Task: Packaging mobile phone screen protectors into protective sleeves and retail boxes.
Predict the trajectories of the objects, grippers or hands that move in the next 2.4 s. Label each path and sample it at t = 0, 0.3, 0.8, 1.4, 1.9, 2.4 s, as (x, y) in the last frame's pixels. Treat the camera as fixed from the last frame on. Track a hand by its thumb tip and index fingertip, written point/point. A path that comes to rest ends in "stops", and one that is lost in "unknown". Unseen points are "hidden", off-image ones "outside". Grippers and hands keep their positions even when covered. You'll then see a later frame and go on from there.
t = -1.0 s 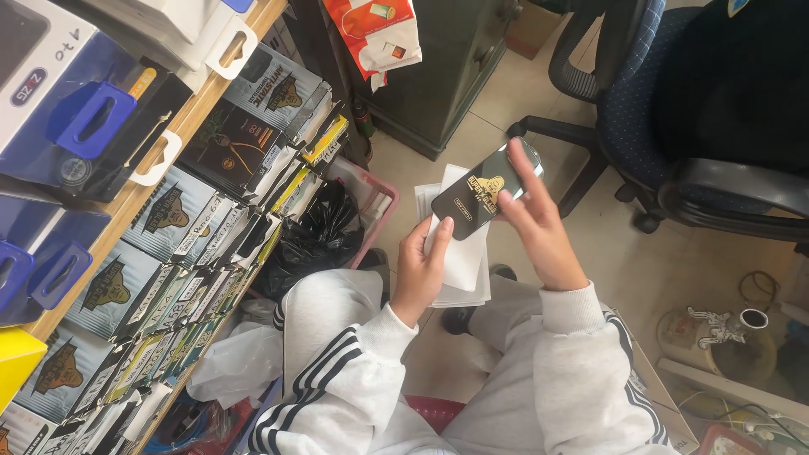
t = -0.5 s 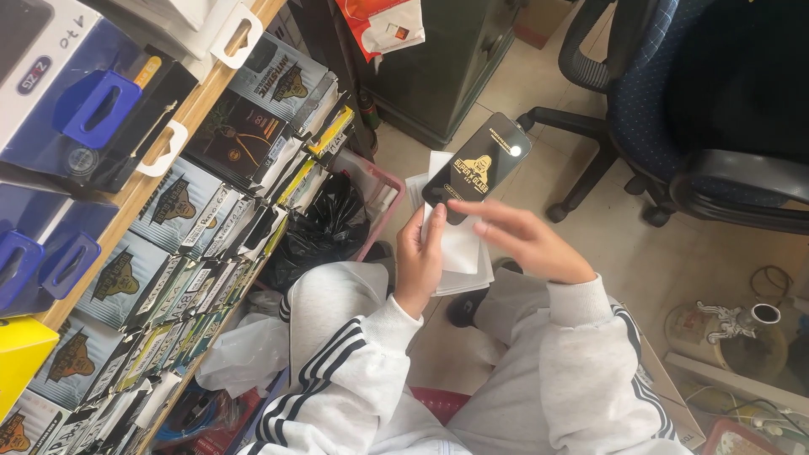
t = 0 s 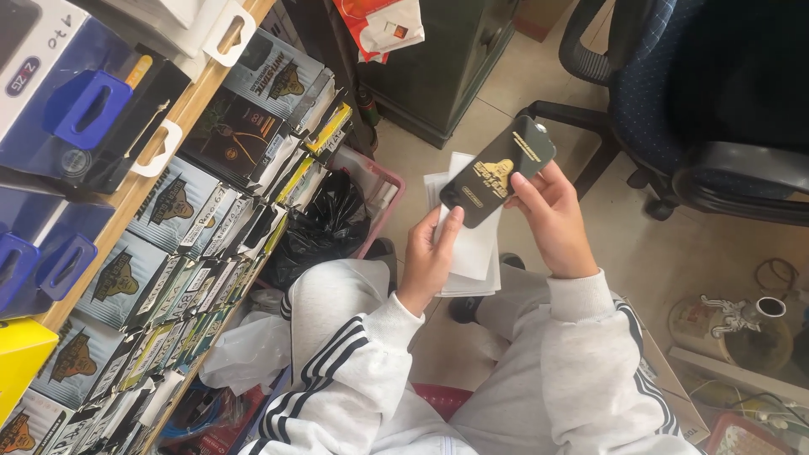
black screen protector with gold logo: (497, 172) (520, 172) (554, 149) (535, 163) (518, 188) (475, 258)
stack of white protective sleeves: (468, 243) (478, 237) (473, 243) (476, 247) (481, 253) (471, 247)
left hand: (458, 208)/(470, 222) (464, 206)/(476, 214) (460, 216)/(470, 228) (467, 222)/(475, 228) (473, 227)/(478, 235) (467, 218)/(462, 241)
right hand: (515, 173)/(511, 150) (525, 168)/(519, 155) (568, 163)/(567, 156) (546, 162)/(541, 151) (541, 173)/(552, 135) (497, 213)/(493, 216)

